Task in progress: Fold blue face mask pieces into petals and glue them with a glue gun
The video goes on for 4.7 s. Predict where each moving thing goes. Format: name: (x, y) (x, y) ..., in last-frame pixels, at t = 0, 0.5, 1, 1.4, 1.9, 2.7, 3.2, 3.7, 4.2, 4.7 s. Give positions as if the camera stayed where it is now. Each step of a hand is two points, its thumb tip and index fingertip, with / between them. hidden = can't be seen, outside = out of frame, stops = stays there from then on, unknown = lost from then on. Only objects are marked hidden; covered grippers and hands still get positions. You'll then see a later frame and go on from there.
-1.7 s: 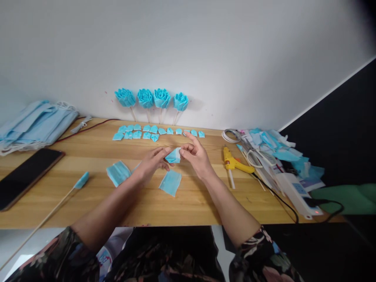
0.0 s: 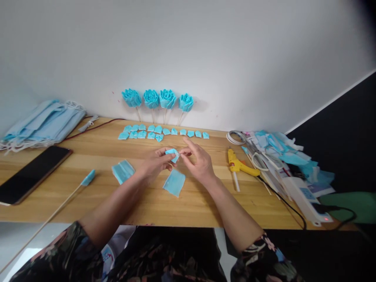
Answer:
folded blue mask petal: (173, 155) (171, 155) (171, 153) (173, 156) (169, 152) (182, 150) (178, 150) stops
left hand: (179, 154)/(176, 155) (178, 155)/(175, 149) (177, 154)/(176, 148) (177, 150)/(176, 147) (174, 151)/(172, 144) (180, 152)/(177, 142) (180, 157)/(175, 159) stops
right hand: (184, 154)/(182, 137) (182, 155)/(180, 137) (179, 156)/(178, 138) (180, 156)/(177, 138) (185, 149)/(195, 129) (186, 149)/(191, 131) (184, 150)/(189, 131) (181, 154)/(184, 133) stops

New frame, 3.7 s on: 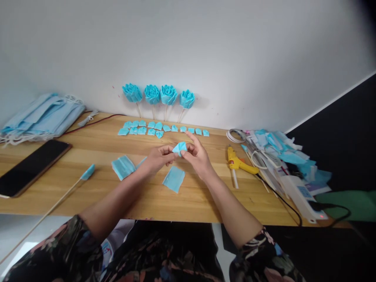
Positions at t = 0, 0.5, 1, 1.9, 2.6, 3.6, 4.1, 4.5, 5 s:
folded blue mask petal: (180, 149) (180, 148) (179, 148) (176, 143) stops
left hand: (181, 155)/(175, 157) (182, 153)/(176, 156) (178, 152)/(174, 156) (176, 148)/(170, 153) stops
right hand: (181, 150)/(185, 130) (181, 151)/(184, 131) (186, 148)/(186, 130) (197, 139)/(195, 145) (188, 144)/(191, 147) (192, 141)/(190, 147) (186, 145)/(189, 140) (188, 144)/(189, 146) (194, 139)/(193, 156)

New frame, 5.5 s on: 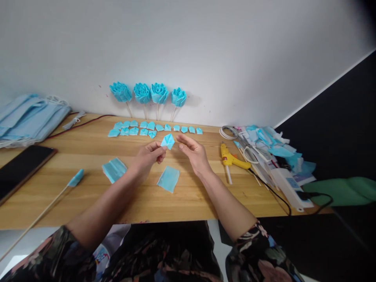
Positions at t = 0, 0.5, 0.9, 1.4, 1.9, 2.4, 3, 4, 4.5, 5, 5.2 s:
folded blue mask petal: (168, 142) (171, 145) (175, 148) (171, 147) (170, 144) (175, 146) (176, 144) (171, 147) (176, 153) (171, 145) (171, 145)
left hand: (169, 147)/(165, 152) (172, 151)/(167, 154) (175, 154)/(167, 158) (172, 152)/(166, 157) (171, 149)/(167, 152) (176, 154)/(174, 153) (163, 145)/(161, 151) (172, 152)/(167, 156) (176, 158)/(170, 160) (172, 151)/(167, 153) (173, 151)/(168, 153)
right hand: (178, 144)/(179, 136) (177, 145)/(174, 137) (173, 150)/(171, 139) (189, 137)/(177, 135) (180, 144)/(176, 137) (177, 147)/(175, 137) (179, 146)/(176, 134) (176, 148)/(174, 135) (175, 149)/(173, 136) (178, 146)/(176, 135) (177, 147)/(176, 135)

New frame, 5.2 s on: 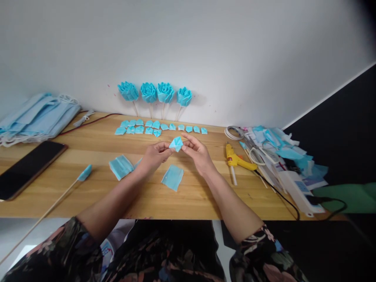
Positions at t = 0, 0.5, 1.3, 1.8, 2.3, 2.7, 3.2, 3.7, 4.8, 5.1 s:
folded blue mask petal: (176, 143) (178, 142) (190, 136) (174, 139) stops
left hand: (178, 149)/(173, 152) (178, 149)/(175, 149) (170, 142)/(169, 141) (163, 138)/(164, 141) (163, 138)/(163, 140) (163, 138)/(163, 140) (164, 139)/(165, 141) (177, 149)/(178, 147) (83, 117)/(86, 124) (77, 127)/(74, 141)
right hand: (182, 146)/(181, 134) (183, 145)/(183, 132) (194, 136)/(194, 127) (194, 153)/(185, 143) (207, 168)/(190, 164) (183, 153)/(180, 151) (193, 156)/(191, 157) (207, 155)/(207, 160) (218, 165)/(207, 155) (204, 168)/(193, 159)

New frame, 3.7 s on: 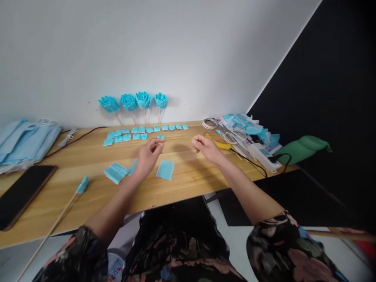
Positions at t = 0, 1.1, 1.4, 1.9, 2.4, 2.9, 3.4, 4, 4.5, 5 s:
left hand: (164, 144)/(165, 142) (75, 132)/(78, 138) (68, 144)/(68, 158) (90, 148)/(85, 157) (91, 152)/(91, 156) (82, 151)/(88, 138) (122, 159)/(121, 154) (157, 162)/(158, 164) (175, 153)/(173, 157) (94, 133)/(93, 142)
right hand: (190, 143)/(191, 148) (201, 151)/(191, 146) (191, 157)/(181, 152) (179, 157)/(163, 155) (167, 151)/(158, 153) (187, 154)/(178, 151) (176, 163)/(178, 166) (170, 162)/(172, 163) (170, 151)/(167, 166) (170, 138)/(172, 144)

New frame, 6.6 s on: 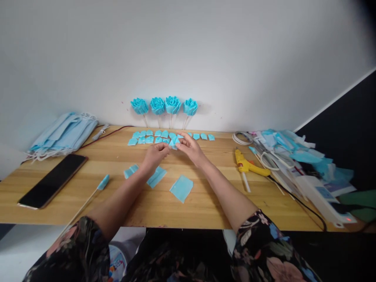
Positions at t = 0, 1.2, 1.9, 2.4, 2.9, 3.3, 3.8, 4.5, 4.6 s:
left hand: (173, 147)/(169, 152) (176, 154)/(171, 155) (173, 147)/(168, 152) (173, 148)/(168, 152) (175, 151)/(169, 152) (172, 147)/(166, 152) (173, 145)/(170, 149) (175, 148)/(171, 151) (175, 148)/(170, 151)
right hand: (177, 143)/(175, 133) (178, 140)/(176, 135) (178, 140)/(179, 147) (175, 142)/(171, 134) (180, 138)/(175, 134) (178, 142)/(175, 143) (176, 145)/(178, 148) (176, 146)/(172, 137) (179, 143)/(173, 136)

